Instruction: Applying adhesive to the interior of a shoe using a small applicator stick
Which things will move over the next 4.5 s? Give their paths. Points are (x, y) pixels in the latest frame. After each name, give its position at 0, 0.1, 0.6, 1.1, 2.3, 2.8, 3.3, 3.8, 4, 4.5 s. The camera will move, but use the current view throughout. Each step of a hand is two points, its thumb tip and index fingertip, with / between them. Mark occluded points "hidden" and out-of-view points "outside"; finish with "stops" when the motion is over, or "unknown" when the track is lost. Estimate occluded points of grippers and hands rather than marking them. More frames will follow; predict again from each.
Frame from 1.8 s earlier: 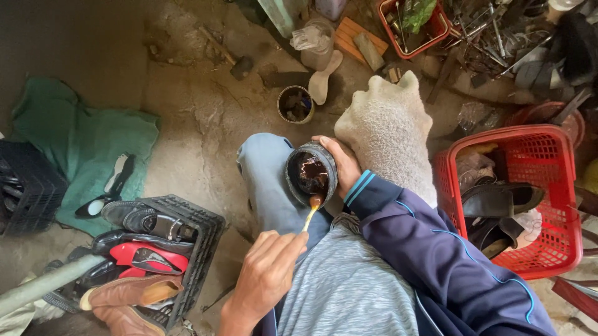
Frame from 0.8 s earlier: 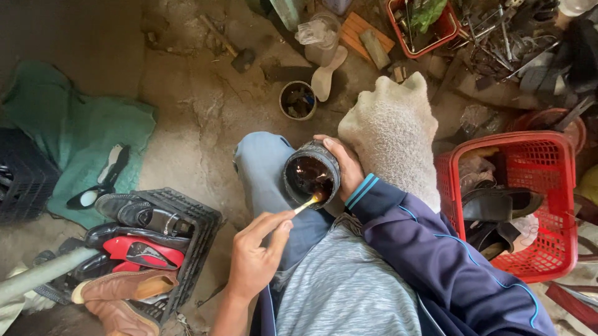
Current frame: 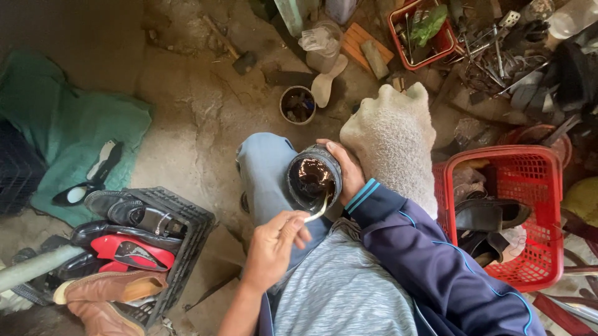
pale toothbrush-like applicator stick: (317, 215) (318, 219) (287, 217) (299, 202) (292, 207) (295, 192) (297, 223) (289, 192) (281, 195) (287, 186)
left hand: (296, 219)/(308, 218) (295, 221)/(307, 224) (254, 220)/(270, 221) (291, 215)/(289, 212) (273, 223)/(287, 215) (272, 210)/(293, 197) (287, 250)/(296, 241) (279, 208)/(283, 200) (277, 207)/(270, 194) (388, 208)/(382, 192)

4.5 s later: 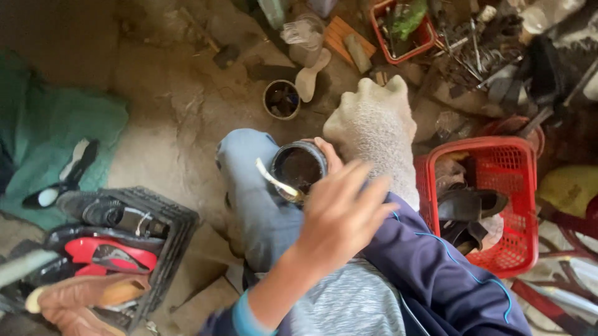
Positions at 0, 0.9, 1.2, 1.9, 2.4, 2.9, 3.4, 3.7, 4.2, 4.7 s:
pale toothbrush-like applicator stick: (276, 181) (283, 182) (280, 177) (282, 216) (280, 192) (297, 200) (289, 209) (276, 195) (275, 183) (268, 199)
left hand: (380, 201)/(374, 185) (295, 171)/(289, 167) (289, 170)/(283, 173) (285, 229)/(280, 236) (296, 209)/(287, 207) (308, 215)/(304, 200) (294, 233)/(292, 220) (281, 221)/(280, 207) (276, 198)/(280, 186) (270, 212)/(273, 204)
right hand: (315, 140)/(299, 143) (314, 127)/(309, 135) (316, 131)/(305, 134) (324, 137)/(305, 141) stops

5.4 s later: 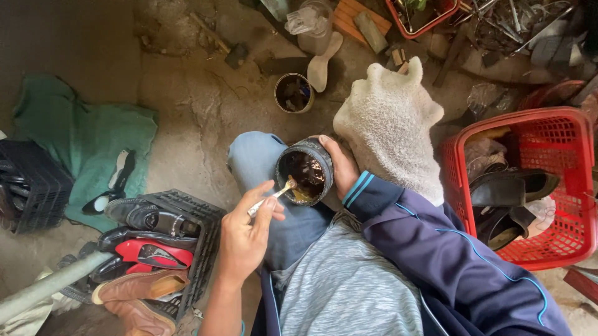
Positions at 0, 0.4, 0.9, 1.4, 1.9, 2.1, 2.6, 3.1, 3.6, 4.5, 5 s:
dark round glue jar: (305, 172) (303, 172) (302, 171) (304, 170) (303, 171) (302, 172) (305, 169) (303, 171) (306, 182) stops
pale toothbrush-like applicator stick: (275, 196) (275, 203) (289, 197) (282, 198) (285, 200) (291, 190) (272, 207) (264, 207) (274, 206) (281, 215) (280, 210)
left hand: (269, 202)/(273, 186) (265, 209)/(271, 208) (280, 207)/(286, 203) (270, 213)/(269, 217) (272, 223)/(274, 220) (269, 209)/(281, 193) (241, 228)/(261, 213) (236, 231)/(236, 223) (255, 223)/(253, 209) (265, 234)/(271, 228) (268, 223)/(276, 215)
right hand: (323, 135)/(305, 140) (322, 136)/(305, 140) (321, 136)/(304, 140) (322, 136)/(306, 141) (321, 136)/(303, 144) (321, 136)/(304, 143) (322, 133)/(305, 141) (324, 135)/(318, 131) (331, 146)/(314, 138) (329, 212)/(323, 158) (330, 207)/(320, 160)

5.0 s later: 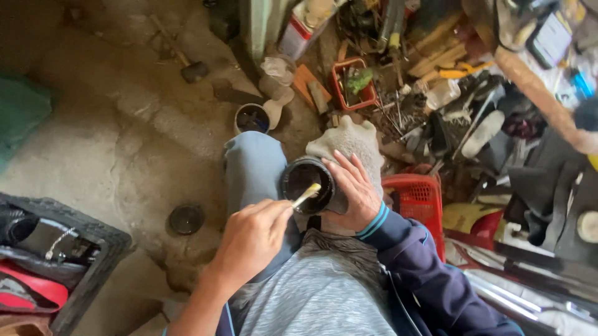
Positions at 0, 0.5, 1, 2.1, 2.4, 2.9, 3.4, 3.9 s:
dark round glue jar: (308, 185) (317, 179) stops
pale toothbrush-like applicator stick: (302, 199) (325, 201) (316, 212) (303, 219) (304, 200) (294, 222) (296, 199) (302, 218)
left hand: (289, 210)/(293, 205) (319, 202)/(319, 205) (307, 207)/(310, 216) (293, 215)/(299, 226) (292, 198)/(297, 203) (280, 220)/(286, 228) (273, 201)/(277, 202) (288, 218)/(295, 224)
right hand: (317, 213)/(327, 166) (318, 217)/(345, 157) (323, 209)/(347, 156) (328, 208)/(343, 163) stops

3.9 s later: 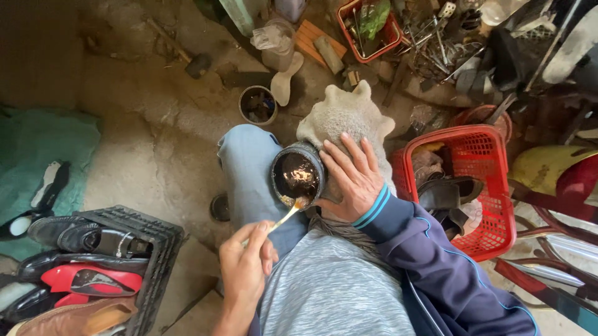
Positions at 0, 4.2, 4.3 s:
dark round glue jar: (298, 175) (309, 183) (309, 183)
pale toothbrush-like applicator stick: (282, 220) hidden (286, 242)
black pointed-toe shoe: hidden (410, 148) (372, 152)
right hand: (310, 204)/(322, 152) (475, 159)/(380, 134) (423, 165)/(333, 148)

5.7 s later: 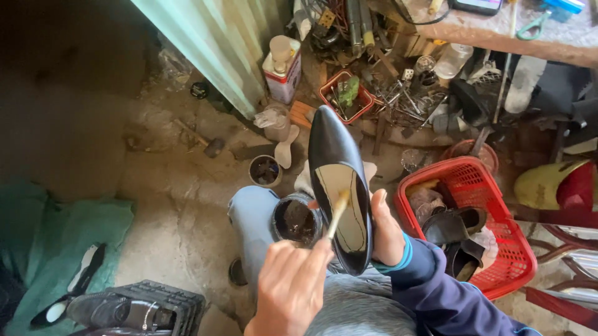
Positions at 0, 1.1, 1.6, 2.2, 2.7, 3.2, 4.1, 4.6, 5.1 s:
pale toothbrush-like applicator stick: (335, 220) (317, 197) (338, 225) (326, 189) (340, 202) (313, 183) (334, 182) (343, 206) (360, 233)
black pointed-toe shoe: (340, 189) (329, 192) (343, 173) (336, 186) (347, 172) (332, 192) (339, 178) (348, 169) (334, 192)
left hand: (328, 251)/(327, 234) (329, 220)/(321, 206) (328, 244)/(330, 236) (332, 227)/(328, 206) (345, 234)/(340, 221) (322, 199)/(315, 186) (341, 215)/(336, 199) (349, 236)/(344, 234) (345, 254)/(343, 250)
right hand: (380, 193)/(322, 191) (365, 200)/(321, 190) (376, 186)/(330, 182) (379, 188)/(328, 185) (383, 184)/(332, 183) (373, 195)/(329, 200) (377, 182)/(333, 182) (378, 182)/(340, 167) (397, 157)/(329, 176)

